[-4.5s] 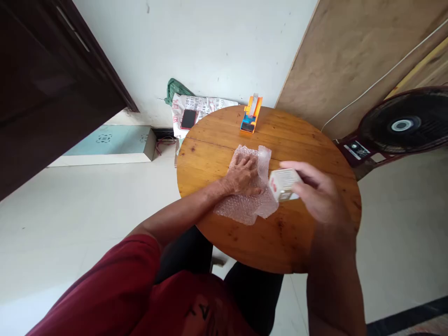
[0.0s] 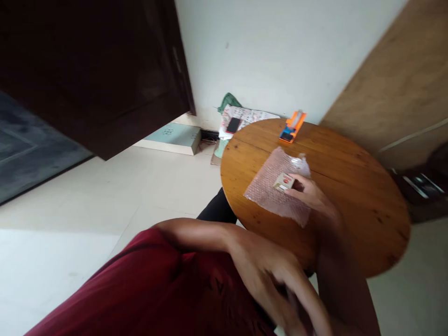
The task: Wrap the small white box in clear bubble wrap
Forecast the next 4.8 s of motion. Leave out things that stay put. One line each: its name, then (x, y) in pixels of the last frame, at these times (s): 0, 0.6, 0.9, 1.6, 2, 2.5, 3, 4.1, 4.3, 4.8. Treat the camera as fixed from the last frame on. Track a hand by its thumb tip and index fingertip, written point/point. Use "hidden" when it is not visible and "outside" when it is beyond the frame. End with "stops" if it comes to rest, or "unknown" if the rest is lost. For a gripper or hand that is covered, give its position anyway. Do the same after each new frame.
clear bubble wrap sheet: (281, 186) (283, 186) (286, 182) (293, 178) (292, 179) stops
left hand: (283, 271)/(293, 268) (265, 204)/(267, 204) (273, 194)/(272, 196) (287, 179)/(283, 178) (288, 181)/(282, 178) (286, 181)/(282, 181) (287, 181)/(282, 181) (269, 180)/(259, 182) (273, 180)/(264, 184) (271, 180)/(268, 168)
right hand: (286, 190)/(284, 176) (286, 191)/(284, 179) (283, 190)/(284, 181) (308, 179)/(294, 174) (298, 182)/(296, 185) (292, 185)/(294, 181) (288, 183)/(291, 183) (288, 183)/(287, 184) stops

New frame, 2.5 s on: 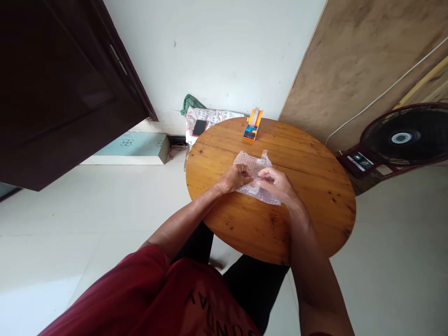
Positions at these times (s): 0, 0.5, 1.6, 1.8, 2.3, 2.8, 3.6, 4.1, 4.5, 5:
clear bubble wrap sheet: (255, 178) (257, 177) (256, 179) (256, 178) (257, 178) (258, 179) (261, 177) stops
left hand: (252, 180)/(249, 180) (253, 179)/(249, 180) (236, 181)/(227, 185) (240, 180)/(232, 187) (240, 181)/(235, 169) (242, 179)/(240, 180) (255, 181)/(253, 180) (253, 187)/(255, 185) (255, 182)/(256, 185) (248, 186)/(257, 191)

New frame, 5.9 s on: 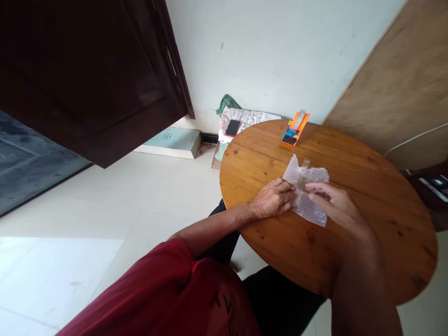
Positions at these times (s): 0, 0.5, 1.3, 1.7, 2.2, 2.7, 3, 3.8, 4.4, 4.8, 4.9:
clear bubble wrap sheet: (305, 189) (308, 191) (303, 194) (305, 194) (303, 191) (306, 192) (302, 189) (296, 184) stops
left hand: (294, 202)/(295, 199) (296, 203)/(297, 199) (296, 202)/(299, 200) (296, 202)/(299, 200) (294, 202)/(299, 201) (292, 201)/(299, 201) (292, 202)/(300, 201) (287, 200)/(292, 190) (289, 197)/(284, 198) (287, 188)/(288, 188) (293, 181)/(289, 185)
right hand: (308, 194)/(304, 189) (313, 198)/(310, 194) (306, 206)/(313, 200) (308, 201)/(313, 191) (307, 193)/(302, 191) (309, 202)/(312, 206) (307, 195)/(313, 191) (292, 201)/(312, 177) (294, 205)/(301, 180) (296, 204)/(293, 184) (296, 204)/(292, 184)

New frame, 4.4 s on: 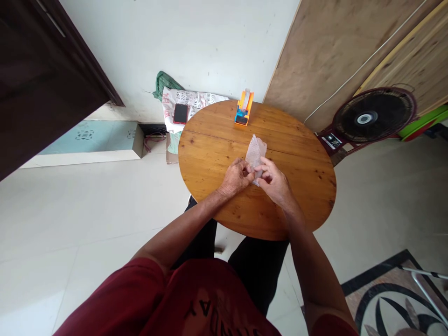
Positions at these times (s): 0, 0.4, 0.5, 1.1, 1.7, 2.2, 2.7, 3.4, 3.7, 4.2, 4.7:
left hand: (252, 173)/(249, 175) (249, 165)/(250, 165) (253, 158)/(250, 162) (257, 156)/(252, 159) (256, 157)/(255, 148) (256, 155)/(257, 153) (256, 152)/(256, 149) (259, 171)/(256, 171) (256, 172)/(257, 172) stops
right hand: (258, 179)/(259, 156) (259, 178)/(253, 160) (259, 177)/(253, 161) (256, 176)/(251, 171) (256, 177)/(251, 172) (256, 177)/(250, 172) (256, 176)/(252, 169) (259, 177)/(262, 154) (270, 167)/(268, 158) (267, 145)/(266, 139) (264, 145)/(263, 144)

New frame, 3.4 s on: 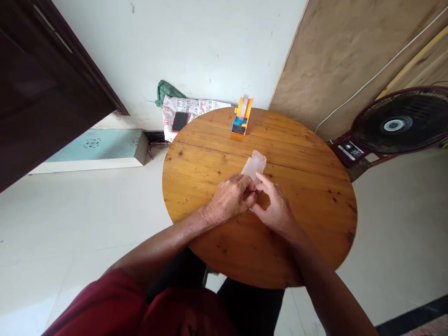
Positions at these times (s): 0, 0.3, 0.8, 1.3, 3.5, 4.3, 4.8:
right hand: (253, 200)/(255, 173) (267, 189)/(264, 177) (265, 159)/(265, 152) (262, 159)/(261, 157) (255, 165)/(258, 155) (256, 161)/(261, 165) (254, 161)/(260, 163)

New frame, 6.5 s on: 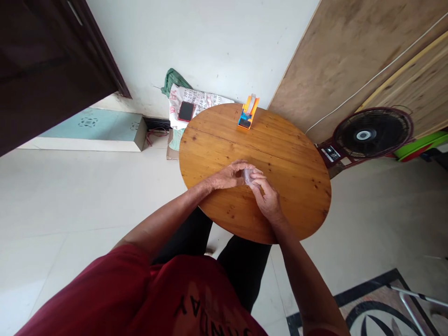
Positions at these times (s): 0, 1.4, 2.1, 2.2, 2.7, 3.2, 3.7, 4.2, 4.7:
left hand: (244, 182)/(255, 171) (264, 168)/(266, 168) (261, 173)/(264, 168) (260, 173)/(265, 168) (261, 177)/(265, 172) (262, 182)/(261, 177) (253, 178)/(262, 173) (260, 172)/(264, 169) (260, 166)/(261, 169)
right hand: (254, 186)/(251, 186) (259, 172)/(262, 158) (261, 171)/(262, 159) (261, 171)/(263, 159) (265, 170)/(266, 160) (266, 168)/(268, 160) (267, 165)/(269, 162) (266, 163)/(266, 161) (266, 166)/(264, 164)

